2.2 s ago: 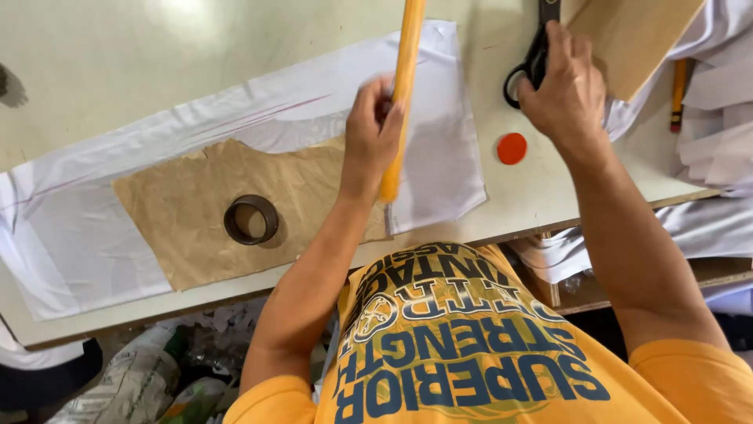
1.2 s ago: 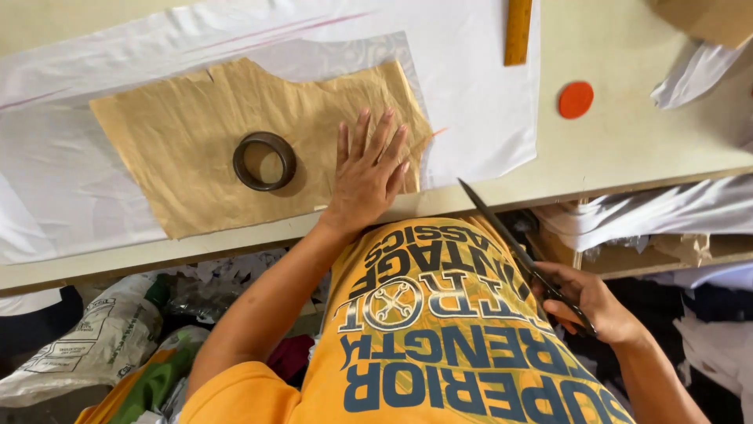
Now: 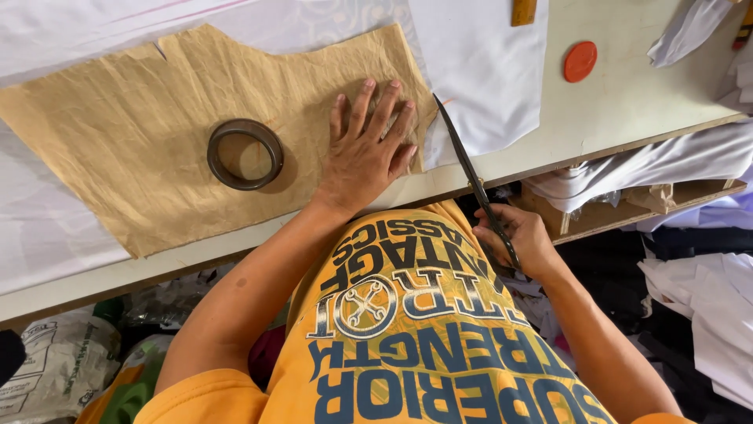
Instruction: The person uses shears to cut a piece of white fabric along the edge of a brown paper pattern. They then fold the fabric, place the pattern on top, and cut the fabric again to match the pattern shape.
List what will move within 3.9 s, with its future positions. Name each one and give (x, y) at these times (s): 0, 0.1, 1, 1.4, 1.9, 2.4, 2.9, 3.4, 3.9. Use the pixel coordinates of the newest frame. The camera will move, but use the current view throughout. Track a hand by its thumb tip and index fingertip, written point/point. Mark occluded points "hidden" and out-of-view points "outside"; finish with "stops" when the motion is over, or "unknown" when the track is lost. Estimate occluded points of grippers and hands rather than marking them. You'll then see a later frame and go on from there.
black tailor's shears: (479, 191) (477, 187) (452, 133) (457, 112) (521, 45) outside (455, 11) (418, 39) (394, 74)
left hand: (414, 146)/(412, 104) (413, 145)/(411, 105) (407, 145)/(409, 104) (415, 138)/(411, 99) (415, 109)/(408, 77) (410, 111)/(402, 79) (409, 115)/(398, 81) (407, 118)/(399, 88) (235, 103)/(218, 83)
right hand: (474, 231)/(475, 218) (474, 233)/(477, 211) (450, 185)/(455, 173) (460, 167)/(462, 157) (566, 83)/(550, 75) (555, 22)/(553, 4) (511, 31)/(511, 20) (471, 75)/(464, 49) (428, 121)/(437, 100)

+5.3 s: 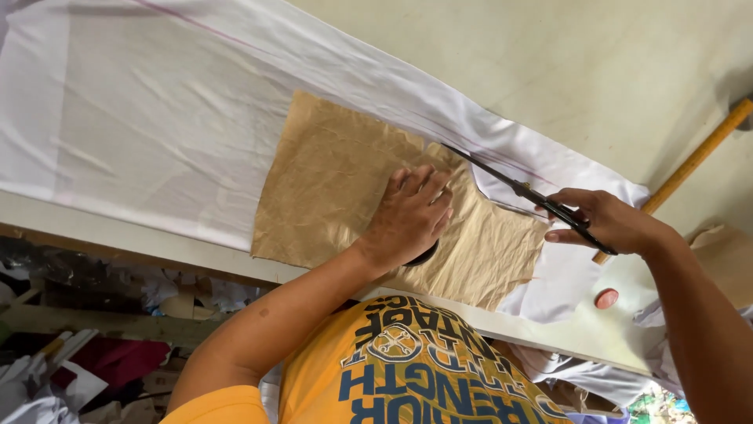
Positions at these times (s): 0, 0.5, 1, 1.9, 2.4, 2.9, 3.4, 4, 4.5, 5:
black tailor's shears: (522, 190) (504, 171) (476, 158) (396, 123) (365, 112) (367, 120) (363, 118) (309, 83) (237, 40) (209, 26)
left hand: (448, 209)/(446, 198) (449, 207)/(446, 197) (446, 208)/(445, 196) (438, 214)/(439, 211) (208, 143)/(218, 150) outside outside outside outside outside
right hand: (545, 236)/(542, 216) (532, 213)/(528, 197) (503, 203)/(500, 186) (418, 175)/(422, 164) (394, 159)/(405, 159) (387, 172)/(404, 169) (379, 174)/(391, 157) (327, 136)/(346, 123) (256, 96)/(276, 90) (240, 86)/(260, 85)

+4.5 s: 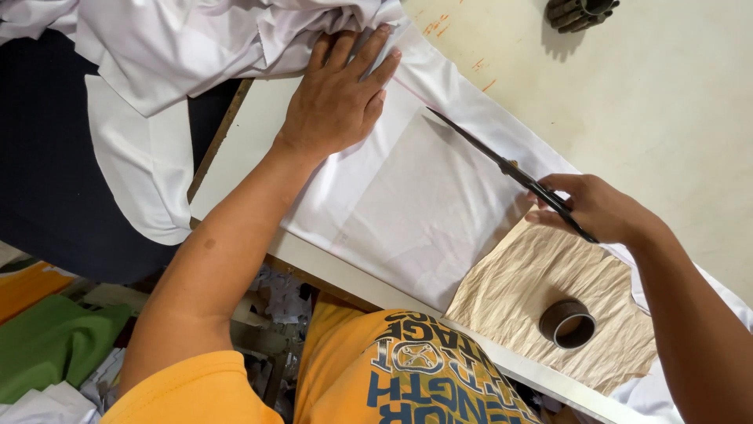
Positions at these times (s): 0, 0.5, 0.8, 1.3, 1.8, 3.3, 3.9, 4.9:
black tailor's shears: (509, 167) (495, 157) (496, 235) (324, 369) (313, 274) (341, 222) (390, 159) (547, 399)
short white fabric strip: hidden hidden hidden hidden hidden hidden (342, 133) (414, 120)
left hand: (380, 89)/(396, 53) (380, 88)/(395, 50) (376, 87)/(389, 46) (292, 233)/(292, 229) (298, 235)/(307, 233) (294, 230)/(295, 230) (295, 231)/(301, 233) (429, 102)/(454, 89)
right hand: (527, 216)/(524, 205) (514, 206)/(520, 202) (502, 288)/(501, 279) (303, 413)/(307, 407) (262, 326)/(284, 298) (315, 249)/(306, 259) (373, 178)/(353, 189) (488, 401)/(479, 383)

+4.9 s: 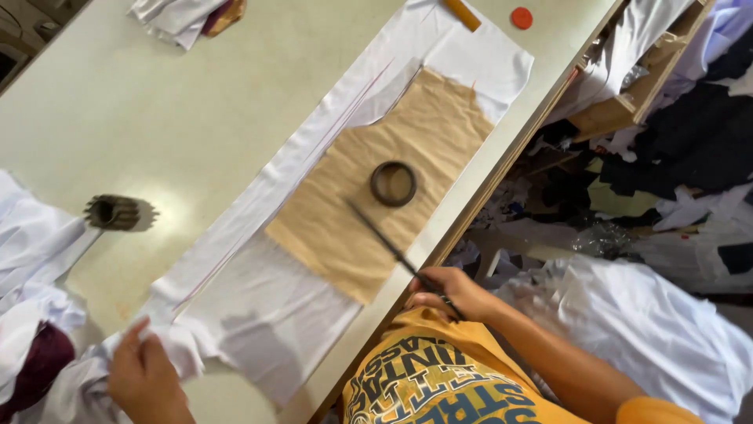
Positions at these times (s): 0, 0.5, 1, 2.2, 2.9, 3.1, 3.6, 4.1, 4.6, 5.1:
black tailor's shears: (400, 257) (572, 87) (551, 15) (551, 21) (551, 21) (551, 21) (549, 27) (556, 129) (549, 188) (546, 190)
brown paper pattern: (379, 183) (379, 183) (379, 183) (374, 186) (410, 142) (414, 125) stops
long white fabric offcut: (371, 82) (371, 82) (353, 95) (350, 79) (350, 79) (350, 79) (350, 79) (350, 79) (360, 68) (342, 73)
short white fabric strip: (171, 342) outside (327, 39) stops
left hand: (146, 342)/(143, 320) (353, 53)/(345, 31) (344, 65)/(330, 31) (384, 200)/(388, 210) (452, 158)/(439, 148) (477, 134)/(475, 124) (455, 101)/(477, 98) (489, 119)/(480, 118) (466, 70)/(484, 39) (481, 114)/(488, 113)
right hand: (414, 300)/(413, 295) (560, 130)/(569, 127) (538, 69)/(557, 37) (425, 206)/(429, 205) (494, 118)/(495, 107) (521, 88)/(522, 74) (548, 68)/(562, 34) (561, 179)/(551, 159) (561, 232)/(550, 226) (564, 233)/(547, 223)

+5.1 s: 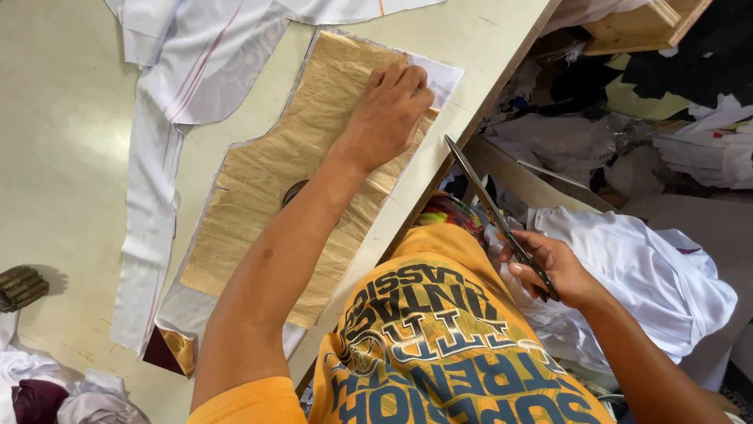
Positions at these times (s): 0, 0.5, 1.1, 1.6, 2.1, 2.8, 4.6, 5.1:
black tailor's shears: (495, 214) (482, 200) (474, 194) (443, 197) (413, 182) (400, 168) outside outside
brown paper pattern: (300, 171) (286, 197) (278, 197) (272, 200) (271, 203) (271, 207) (306, 194) (306, 194)
long white fabric offcut: (206, 59) (206, 59) (206, 59) (206, 59) (206, 59) (206, 59) (206, 59) (185, 79)
left hand: (410, 108)/(420, 107) (340, 172)/(344, 170) (335, 171)/(336, 172) (334, 175)/(336, 175) (332, 180)/(334, 179) (334, 182)/(335, 181) (286, 260)/(266, 251) (150, 280)/(128, 285)
right hand: (511, 267)/(500, 237) (496, 249)/(489, 225) (485, 245)/(486, 227) (440, 237)/(446, 228) (399, 221)/(406, 219) (381, 201)/(388, 206) unknown

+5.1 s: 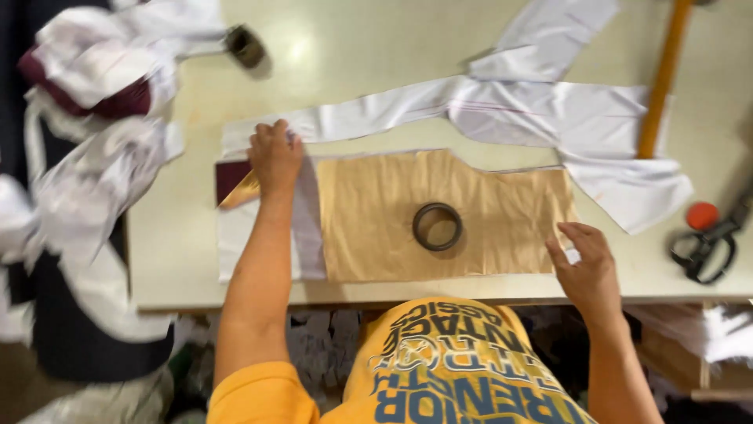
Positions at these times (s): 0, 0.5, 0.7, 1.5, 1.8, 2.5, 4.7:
dark metal ring weight: (438, 226) (438, 226) (438, 226) (438, 226) (437, 230) (532, 98) (538, 97)
white printed fabric panel: (382, 218) (382, 218) (382, 218) (382, 218) (382, 218) (382, 218) (404, 217)
long white fabric offcut: (512, 112) (514, 105) (534, 101) outside stops
small white fabric scrap: (571, 254) (571, 254) (571, 254) (569, 274) (663, 200) hidden hidden
left hand: (297, 139)/(286, 126) (377, 57)/(377, 55) (443, 89)/(433, 52) (521, 145)/(522, 130) (447, 219)/(432, 204) (521, 93)/(515, 66) (241, 227)/(233, 218)
right hand: (551, 244)/(558, 226) (561, 222)/(575, 210) (600, 192)/(627, 177) (584, 268)/(590, 260) (657, 184)/(666, 173) (572, 201)/(565, 194) (637, 213)/(646, 198)

